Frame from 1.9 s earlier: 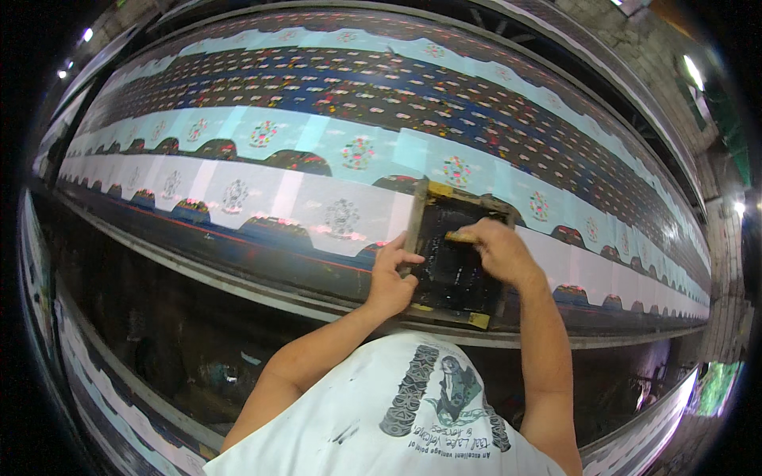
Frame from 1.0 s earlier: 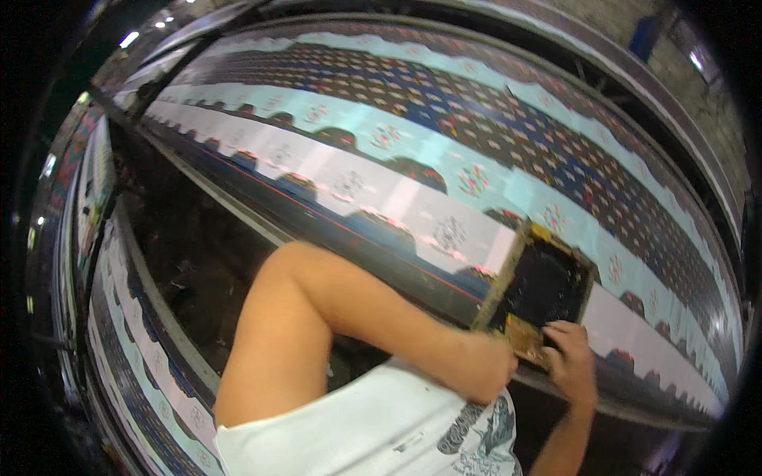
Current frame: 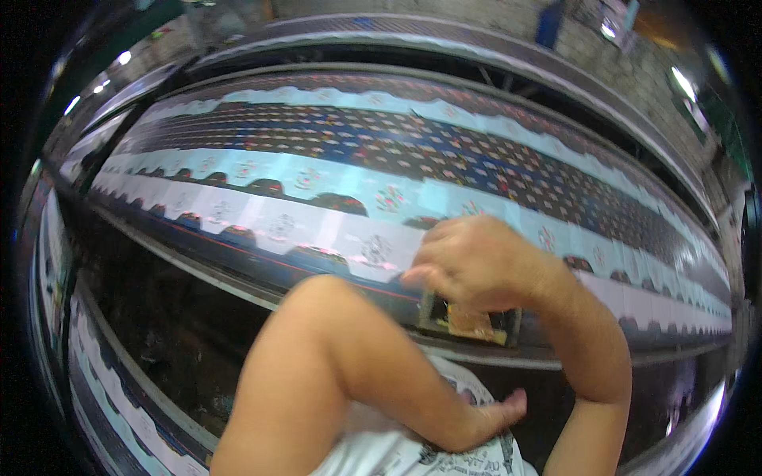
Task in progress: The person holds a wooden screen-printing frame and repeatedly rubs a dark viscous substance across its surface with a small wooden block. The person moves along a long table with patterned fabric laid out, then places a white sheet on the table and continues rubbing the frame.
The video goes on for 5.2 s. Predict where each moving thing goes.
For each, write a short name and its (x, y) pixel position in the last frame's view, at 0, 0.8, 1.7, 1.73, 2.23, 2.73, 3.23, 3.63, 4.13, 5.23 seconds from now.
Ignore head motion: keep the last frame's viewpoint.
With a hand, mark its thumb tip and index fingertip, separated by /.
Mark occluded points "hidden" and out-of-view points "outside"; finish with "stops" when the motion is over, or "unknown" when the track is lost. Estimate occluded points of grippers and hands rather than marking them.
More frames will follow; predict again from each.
wooden screen-printing frame: (469, 312) (499, 273) (580, 293) (581, 294) (577, 292) (577, 289) (587, 293) (625, 302) (641, 310) (629, 310)
small wooden squeegee block: (469, 321) (471, 319) (565, 331) (565, 331) (569, 282) (560, 303) (557, 337) (590, 342) (609, 344) (612, 289)
left hand: (474, 409)/(489, 401) (425, 301)/(437, 279) (521, 324)/(529, 310) (521, 324)/(529, 310) (518, 314)/(524, 300) (519, 315)/(525, 300) (512, 324)/(522, 303) (559, 325)/(568, 312) (581, 330)/(589, 317) (581, 332)/(588, 321)
right hand: (420, 281)/(424, 271) (471, 347)/(467, 333) (564, 348)/(560, 333) (564, 348)/(559, 333) (574, 290)/(558, 286) (564, 315)/(555, 302) (558, 356)/(562, 336) (605, 350)/(610, 337) (618, 356)/(623, 341) (620, 297)/(611, 286)

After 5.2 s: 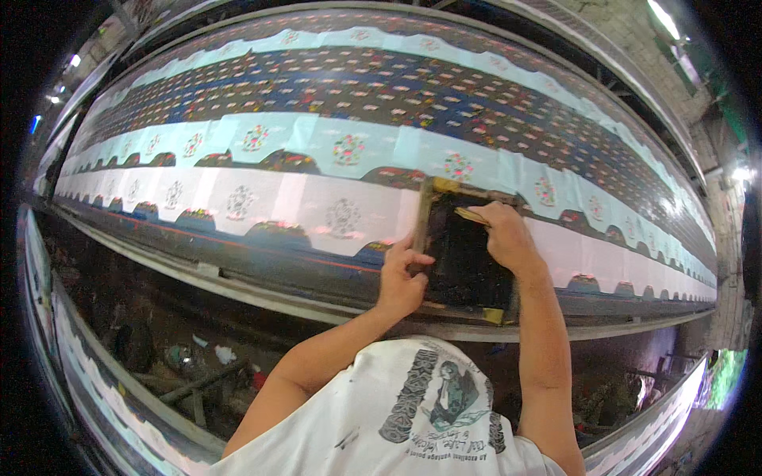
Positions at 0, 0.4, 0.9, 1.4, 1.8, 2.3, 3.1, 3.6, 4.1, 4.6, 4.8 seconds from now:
wooden screen-printing frame: (468, 252) (469, 247) (494, 253) (555, 267) (550, 266) (559, 268) (553, 268) (596, 271) (604, 276) stops
small wooden squeegee block: (475, 215) (458, 290) (483, 307) (547, 312) (553, 311) (564, 227) (555, 312) (591, 313) (607, 313) (618, 258) (615, 248)
left hand: (420, 276)/(428, 261) (423, 276)/(426, 243) (441, 278)/(450, 260) (511, 290)/(522, 275) (511, 288)/(521, 270) (527, 282)/(527, 258) (513, 289)/(522, 261) (561, 293)/(572, 281) (578, 295)/(587, 284) (579, 293)/(585, 278) (579, 292)/(585, 276)
right hand: (491, 229)/(473, 211) (474, 307)/(457, 285) (523, 309)/(535, 290) (567, 320)/(577, 304) (556, 324)/(552, 308) (575, 235)/(560, 226) (558, 328)/(556, 311) (606, 319)/(612, 306) (604, 327)/(607, 311) (624, 265)/(613, 260) (620, 258)/(611, 246)

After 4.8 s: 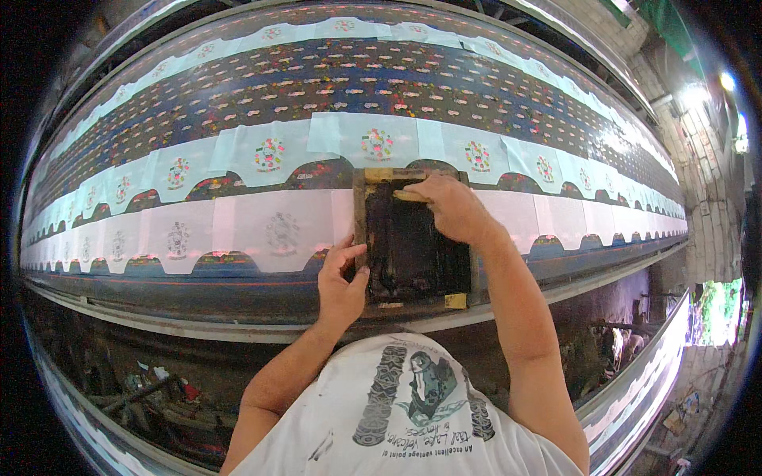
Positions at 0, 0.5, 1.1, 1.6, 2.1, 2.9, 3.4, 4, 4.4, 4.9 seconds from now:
wooden screen-printing frame: (414, 239) (414, 240) (486, 229) (517, 235) (508, 234) (511, 234) (535, 231) (573, 232) (564, 230) (565, 231)
small wooden squeegee block: (413, 194) (410, 296) (490, 284) (518, 282) (523, 246) (518, 277) (538, 278) (575, 269) (577, 264) (569, 204)
left hand: (364, 270)/(363, 247) (368, 276)/(367, 248) (439, 267)/(447, 249) (474, 267)/(483, 252) (468, 262)/(473, 246) (473, 264)/(476, 242) (498, 264)/(506, 249) (542, 258)/(549, 246) stops
right hand: (436, 206)/(407, 192) (429, 317)/(404, 294) (523, 288)/(525, 271) (531, 299)/(535, 280) (539, 247)/(521, 245) (529, 292)/(517, 276) (563, 278)/(565, 264) (583, 282)/(587, 269) (586, 271)/(578, 259) (582, 211)/(571, 201)

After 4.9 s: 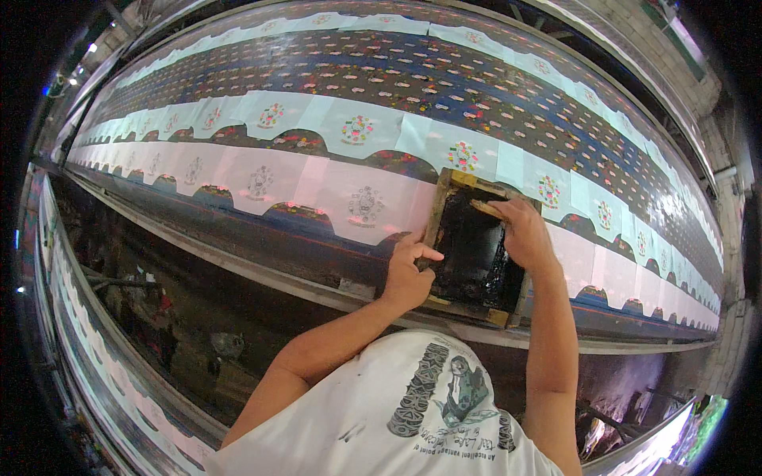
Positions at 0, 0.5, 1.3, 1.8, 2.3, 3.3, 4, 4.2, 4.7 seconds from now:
wooden screen-printing frame: (479, 248) (481, 243) (539, 263) (561, 274) (567, 276) (563, 275) (611, 289) stops
small wooden squeegee block: (488, 208) (467, 296) (522, 313) (559, 322) (570, 284) (560, 321) (602, 328) (608, 330) (618, 317)
left hand: (427, 272)/(438, 258) (433, 271)/(441, 253) (486, 280)/(497, 269) (520, 292)/(529, 281) (525, 295)/(532, 263) (521, 295)/(534, 269) (577, 308)/(588, 298) (583, 308)/(593, 299) (585, 308)/(592, 287)
right hand: (511, 225)/(493, 206) (482, 319)/(468, 292) (551, 327)/(561, 312) (559, 340)/(568, 324) (582, 292)/(568, 285) (560, 339)/(564, 318) (617, 339)/(625, 327) (617, 344)/(626, 331) (625, 322)/(621, 314)

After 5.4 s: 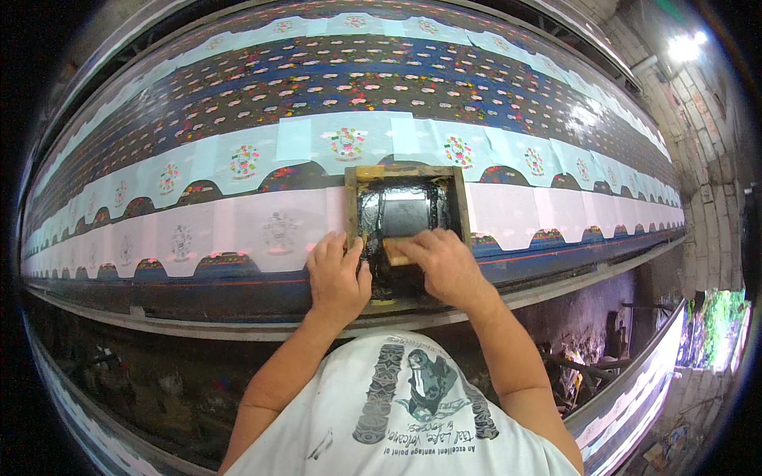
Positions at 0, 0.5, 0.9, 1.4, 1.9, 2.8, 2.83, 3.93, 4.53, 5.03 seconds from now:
wooden screen-printing frame: (408, 236) (409, 236) (429, 231) (508, 229) (506, 227) (508, 233) (508, 231) (569, 225) stops
small wooden squeegee block: (404, 250) (410, 293) (431, 291) (508, 277) (515, 274) (515, 252) (515, 255) (571, 264) (579, 256) (571, 194)
left hand: (364, 267)/(358, 240) (362, 273)/(361, 242) (379, 272)/(385, 254) (463, 262)/(472, 248) (469, 258)/(475, 244) (467, 259)/(469, 238) (466, 259)/(469, 238) (540, 252)/(546, 240) stops
right hand: (425, 264)/(405, 246) (427, 310)/(420, 288) (480, 289)/(482, 271) (540, 280)/(544, 266) (523, 287)/(515, 272) (528, 262)/(514, 245) (528, 269)/(514, 251) (588, 269)/(592, 257) (589, 258)/(579, 252) (579, 199)/(570, 191)

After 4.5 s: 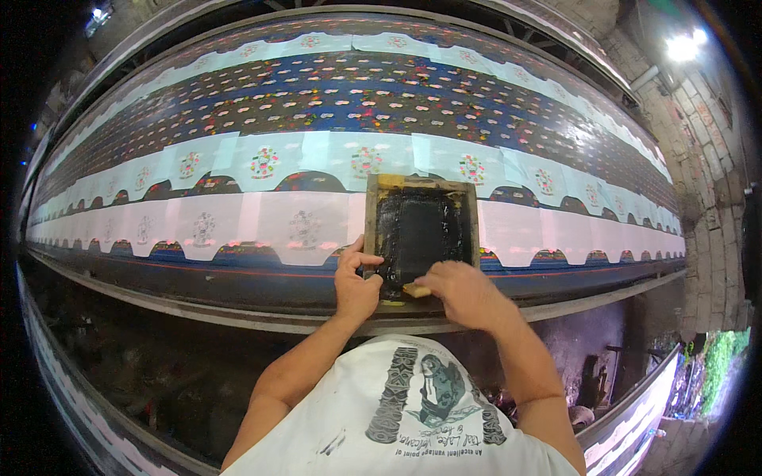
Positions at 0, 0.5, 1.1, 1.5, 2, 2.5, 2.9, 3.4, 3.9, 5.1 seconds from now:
wooden screen-printing frame: (423, 240) (423, 246) (420, 246) (445, 236) (512, 247) (508, 248) (513, 245) (515, 244) (513, 247) (572, 249)
small wooden squeegee block: (420, 288) (423, 201) (414, 293) (445, 295) (512, 293) (517, 291) (521, 247) (513, 244) (515, 295) (579, 287)
left hand: (375, 276)/(379, 261) (377, 281)/(382, 266) (373, 278)/(379, 264) (396, 271)/(400, 259) (471, 275)/(477, 263) (471, 278)/(475, 266) (479, 279)/(484, 268) (481, 280)/(489, 269) (476, 278)/(482, 263) (546, 273)/(551, 265)
right hand: (441, 293)/(421, 282) (438, 207)/(419, 196) (422, 313)/(409, 289) (486, 301)/(492, 283) (542, 302)/(547, 288) (518, 311)/(514, 291) (536, 250)/(519, 247) (530, 255)/(514, 239) (520, 315)/(514, 295) (579, 303)/(581, 285)

